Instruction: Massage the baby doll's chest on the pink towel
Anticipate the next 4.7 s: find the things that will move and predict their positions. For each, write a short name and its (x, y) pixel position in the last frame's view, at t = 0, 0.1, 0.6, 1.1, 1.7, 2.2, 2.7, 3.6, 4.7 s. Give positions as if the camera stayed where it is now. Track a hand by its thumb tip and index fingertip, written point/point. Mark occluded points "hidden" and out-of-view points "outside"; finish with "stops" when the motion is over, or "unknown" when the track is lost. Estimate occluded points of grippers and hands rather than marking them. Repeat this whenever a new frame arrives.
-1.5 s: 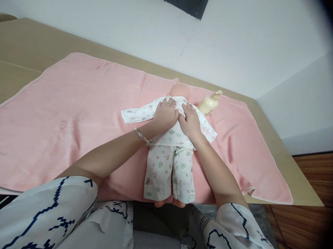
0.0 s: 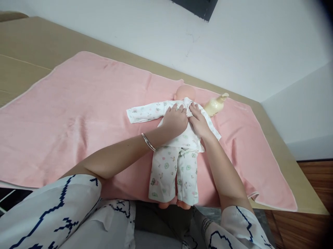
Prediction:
left hand: (185, 117)/(185, 109) (184, 116)/(185, 108) (186, 120)/(185, 107) (183, 114)/(181, 104) (180, 109)/(180, 101) (183, 113)/(182, 109) (181, 111)/(181, 103) (184, 115)/(184, 112) (184, 114)/(185, 103)
right hand: (189, 117)/(188, 104) (189, 117)/(188, 105) (193, 111)/(190, 103) (189, 113)/(186, 105) (185, 114)/(184, 105) (189, 112)/(187, 103) (186, 115)/(185, 107) (188, 114)/(187, 107) (190, 112)/(190, 104)

